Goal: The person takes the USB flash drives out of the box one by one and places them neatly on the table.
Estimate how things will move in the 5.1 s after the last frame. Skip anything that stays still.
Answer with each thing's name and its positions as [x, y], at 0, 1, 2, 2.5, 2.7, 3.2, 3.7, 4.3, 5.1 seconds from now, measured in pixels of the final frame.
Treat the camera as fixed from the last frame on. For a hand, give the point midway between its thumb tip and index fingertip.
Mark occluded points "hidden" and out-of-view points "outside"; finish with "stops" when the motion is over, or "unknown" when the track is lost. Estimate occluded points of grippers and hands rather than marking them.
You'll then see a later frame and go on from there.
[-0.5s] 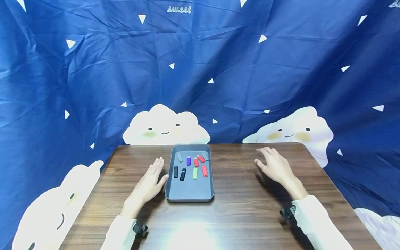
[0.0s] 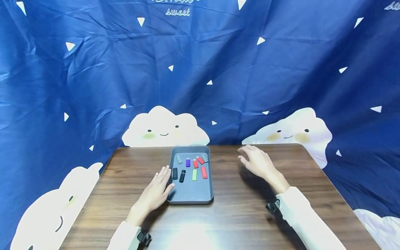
right hand: [243, 153] [221, 150] [205, 149] [196, 149] [193, 150] [187, 151] [184, 152] [182, 153] [181, 156]

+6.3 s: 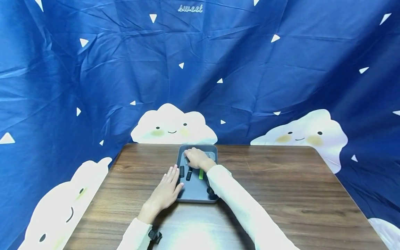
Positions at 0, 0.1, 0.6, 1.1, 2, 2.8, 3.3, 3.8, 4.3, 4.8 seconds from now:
light gray USB flash drive: [187, 159] [187, 159] [187, 159] [188, 159] [188, 159] [194, 157] [200, 157] [205, 155] [210, 154] [217, 153]
right hand: [191, 160] [190, 159] [191, 159] [192, 158] [192, 158] [197, 157] [203, 156] [209, 155] [214, 154] [220, 152]

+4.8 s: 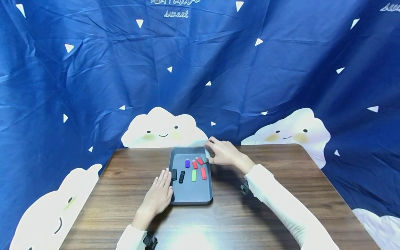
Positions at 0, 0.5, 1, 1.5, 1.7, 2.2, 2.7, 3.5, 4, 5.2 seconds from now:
light gray USB flash drive: [208, 153] [213, 151] [217, 150] [221, 150] [224, 150] [226, 151] [227, 152] [228, 155] [227, 155] [225, 158]
right hand: [211, 153] [217, 152] [221, 150] [225, 151] [227, 151] [229, 152] [231, 153] [231, 154] [230, 155] [228, 158]

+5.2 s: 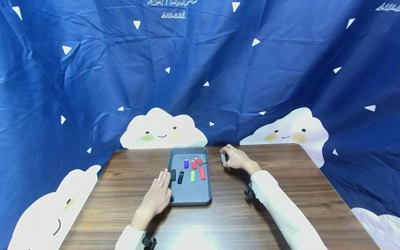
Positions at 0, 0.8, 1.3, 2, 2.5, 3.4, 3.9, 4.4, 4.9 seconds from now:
right hand: [227, 158] [226, 161] [227, 161] [227, 161] [228, 161] [226, 159] [222, 157] [216, 157] [206, 155]

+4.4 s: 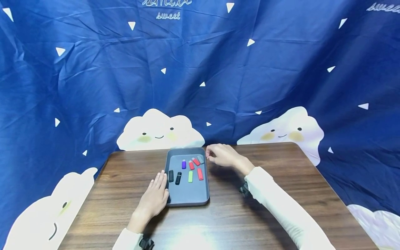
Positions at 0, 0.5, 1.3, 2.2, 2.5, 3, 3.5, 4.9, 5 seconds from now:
right hand: [213, 157] [203, 156] [197, 154] [195, 154] [194, 154] [192, 153] [190, 156] [187, 161] [186, 161]

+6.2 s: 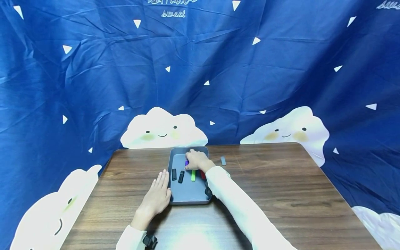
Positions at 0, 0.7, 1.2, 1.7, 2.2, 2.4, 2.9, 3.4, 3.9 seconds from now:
purple USB flash drive: [187, 162] [188, 163] [188, 162] [189, 161] [189, 159] [190, 159] [193, 160] [195, 160] [197, 159]
right hand: [190, 164] [191, 164] [191, 162] [191, 161] [192, 160] [193, 160] [195, 160] [197, 161] [199, 160]

